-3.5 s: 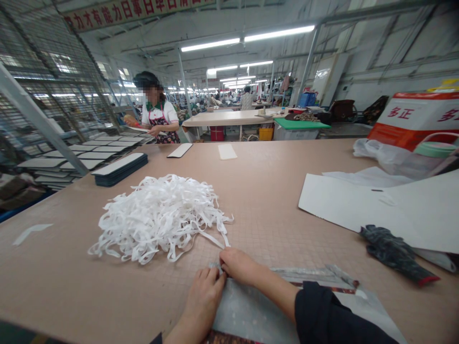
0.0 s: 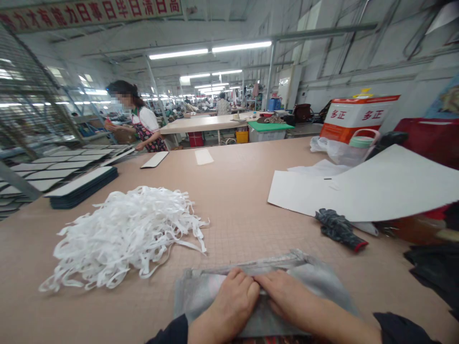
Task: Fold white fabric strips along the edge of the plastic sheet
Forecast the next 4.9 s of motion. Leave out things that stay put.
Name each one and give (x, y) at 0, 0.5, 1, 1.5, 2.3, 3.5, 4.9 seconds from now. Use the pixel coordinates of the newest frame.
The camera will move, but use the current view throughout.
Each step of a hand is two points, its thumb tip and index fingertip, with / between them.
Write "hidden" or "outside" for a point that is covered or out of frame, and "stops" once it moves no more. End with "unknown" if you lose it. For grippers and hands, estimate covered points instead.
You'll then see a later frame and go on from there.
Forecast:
translucent grey plastic sheet: (262, 304) (259, 302) (249, 293) (255, 300) stops
white fabric strip: hidden hidden hidden (197, 239) (244, 240) (256, 256) (244, 280)
left hand: (257, 294)/(256, 295) (223, 291)/(221, 296) (219, 309)/(224, 306) (175, 235)/(171, 221) (197, 236)/(200, 228) (252, 267)/(247, 270) (238, 285)/(237, 293)

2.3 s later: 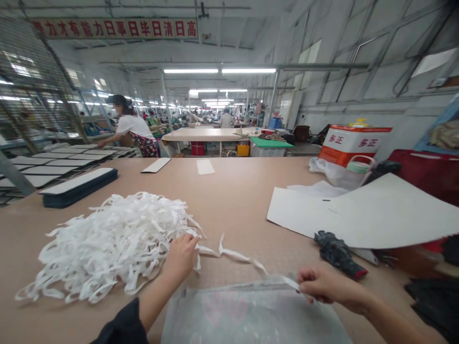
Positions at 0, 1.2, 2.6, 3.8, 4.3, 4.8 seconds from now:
white fabric strip: (244, 258) (257, 277) (244, 302) (234, 301) (234, 298) (235, 297)
left hand: (195, 249)/(199, 240) (253, 289)/(247, 292) (238, 307)/(236, 317) (190, 304)/(194, 304) (190, 302)/(193, 297) (190, 303)/(194, 300)
right hand: (302, 292)/(303, 296) (257, 270)/(255, 274) (270, 301)/(274, 317) (273, 298)/(278, 311) (274, 295)/(277, 306) (273, 294)/(277, 306)

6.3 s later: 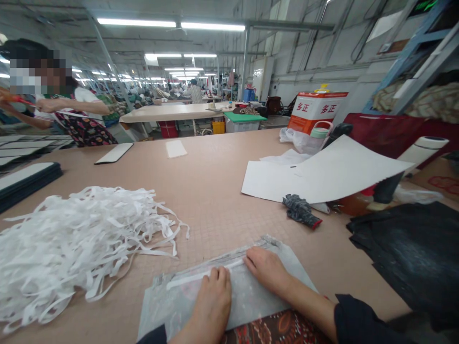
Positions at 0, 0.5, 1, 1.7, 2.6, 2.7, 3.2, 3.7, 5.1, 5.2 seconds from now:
translucent grey plastic sheet: (237, 294) (237, 294) (237, 294) (237, 294) (237, 294) (237, 294) (248, 284) (255, 280) (263, 271) (263, 272)
white fabric strip: (231, 266) (238, 262) (238, 261) (226, 262) (229, 263) (234, 261) (229, 265) (230, 266) (239, 258) (239, 260)
left hand: (221, 287)/(229, 275) (229, 274)/(235, 275) (234, 274)/(245, 263) (234, 275)/(245, 262) (185, 279)/(188, 286) (198, 273)/(203, 277) (271, 250)/(272, 250) (272, 250)/(274, 250) (269, 249)/(279, 245) (270, 249)/(279, 246)
right hand: (247, 256)/(249, 263) (268, 255)/(270, 257) (282, 248)/(283, 250) (288, 245)/(286, 245) (292, 253)/(286, 254) (293, 251)/(289, 253) (293, 253)/(289, 253) (294, 256)/(290, 257) (281, 240)/(279, 240) (282, 240)/(279, 241)

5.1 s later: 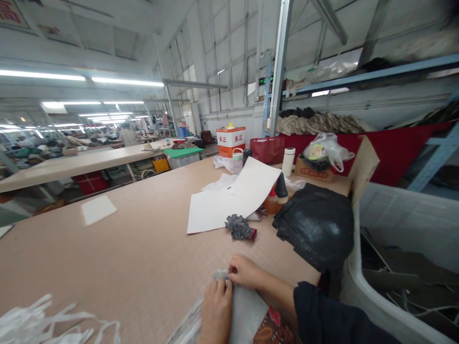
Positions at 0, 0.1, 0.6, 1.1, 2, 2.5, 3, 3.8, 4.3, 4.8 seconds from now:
translucent grey plastic sheet: (237, 320) (236, 323) outside outside outside outside outside outside outside outside
white fabric strip: (194, 332) (194, 333) outside outside outside hidden hidden hidden hidden hidden
left hand: (223, 294)/(231, 283) (224, 294)/(231, 284) (228, 295)/(232, 287) (229, 296)/(232, 287) (196, 341)/outside outside outside outside outside outside
right hand: (231, 275)/(230, 277) (232, 275)/(230, 277) (234, 277)/(232, 279) (231, 273)/(230, 275) (236, 301)/(226, 303) (203, 339)/outside (214, 327)/(209, 341) outside outside outside

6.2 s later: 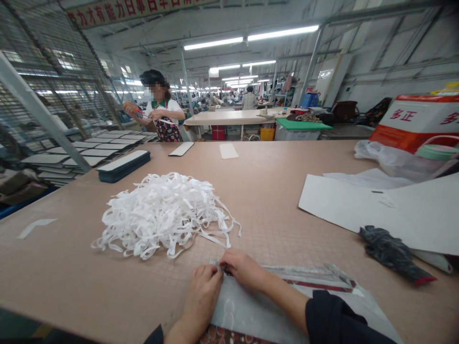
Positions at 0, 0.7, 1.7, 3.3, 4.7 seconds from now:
translucent grey plastic sheet: (280, 312) (279, 310) (278, 310) (279, 290) (283, 301)
right hand: (227, 265)/(220, 270) (225, 264)/(222, 267) (226, 260)/(222, 261) (312, 282)/(306, 283) unknown

